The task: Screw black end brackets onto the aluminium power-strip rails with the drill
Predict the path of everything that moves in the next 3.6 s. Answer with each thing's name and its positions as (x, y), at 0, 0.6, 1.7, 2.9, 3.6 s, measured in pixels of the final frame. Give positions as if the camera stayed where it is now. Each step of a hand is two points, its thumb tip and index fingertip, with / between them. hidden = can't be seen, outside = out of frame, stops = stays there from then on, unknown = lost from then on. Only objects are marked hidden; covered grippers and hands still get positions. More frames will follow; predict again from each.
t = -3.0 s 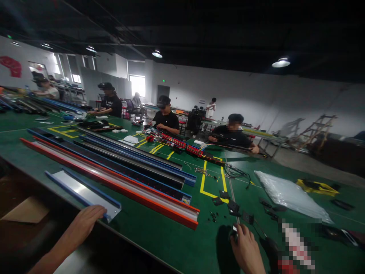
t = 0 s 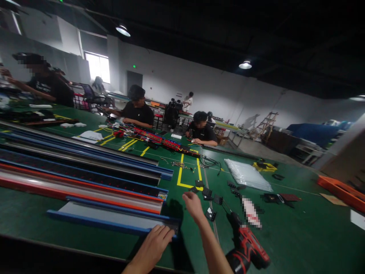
black end bracket: (211, 215) (210, 216) (176, 227) (176, 226) (174, 229)
left hand: (164, 237)/(174, 234) (155, 236)/(169, 233) (161, 235)/(168, 232) (161, 238)/(168, 232) (161, 240)/(166, 232)

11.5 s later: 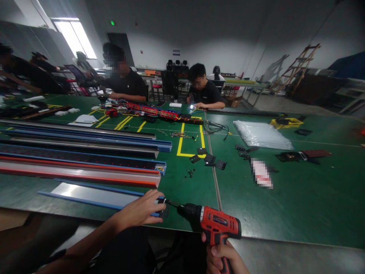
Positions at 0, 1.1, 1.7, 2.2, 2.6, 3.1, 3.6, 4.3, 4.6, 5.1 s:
red and black cordless drill: (215, 224) (215, 215) (213, 212) (213, 212) (212, 212) (212, 212) (212, 210) (213, 209) (211, 205) (209, 201)
left hand: (160, 221)/(164, 211) (161, 220)/(163, 210) (161, 221)/(163, 210) (161, 220)/(163, 210) (161, 221)/(163, 210) (161, 220)/(163, 210) (161, 221)/(163, 210) (162, 219)/(163, 209) (162, 216)/(164, 205) (162, 211)/(163, 201)
right hand: (212, 249)/(204, 239) (213, 226)/(209, 233) (211, 229)/(205, 228) (211, 230)/(205, 228) (212, 229)/(207, 229) (212, 227)/(208, 228) (212, 227)/(209, 228) (213, 221)/(206, 222) (211, 214)/(207, 218) (209, 210)/(206, 213)

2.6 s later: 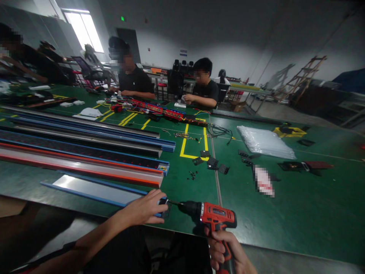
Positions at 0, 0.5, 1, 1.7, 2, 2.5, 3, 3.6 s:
red and black cordless drill: (214, 217) (214, 216) (215, 215) (215, 213) (214, 209) (212, 205) (212, 206) (232, 211)
left hand: (162, 221)/(164, 211) (162, 221)/(165, 211) (162, 221)/(165, 211) (162, 220)/(165, 210) (163, 216)/(165, 206) (163, 211)/(165, 201) (163, 211)/(166, 200) (161, 218)/(171, 199)
right hand: (213, 234)/(209, 234) (214, 232)/(209, 233) (214, 232)/(210, 232) (215, 227)/(208, 226) (214, 219)/(209, 223) (212, 215)/(208, 218) (213, 222)/(205, 217) (230, 229)/(224, 221)

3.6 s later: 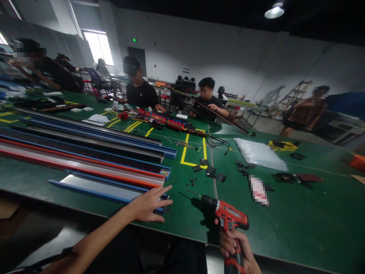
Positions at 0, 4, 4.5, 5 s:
red and black cordless drill: (228, 215) hidden (213, 247) (212, 245)
left hand: (161, 221)/(171, 203) (159, 221)/(170, 206) (160, 214)/(165, 208) (160, 214)/(165, 209)

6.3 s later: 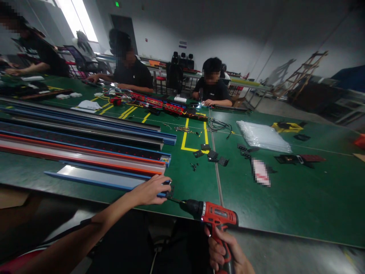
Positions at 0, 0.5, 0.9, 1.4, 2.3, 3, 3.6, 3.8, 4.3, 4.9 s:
red and black cordless drill: (216, 216) (216, 214) (216, 211) (216, 210) (217, 209) stops
right hand: (215, 226)/(209, 233) (214, 227)/(208, 229) (216, 224)/(210, 226) (216, 226)/(210, 225) (216, 222)/(216, 233) (217, 226)/(209, 227) (216, 227)/(210, 224) (216, 223)/(210, 225) (215, 222)/(211, 226) (214, 226)/(208, 223)

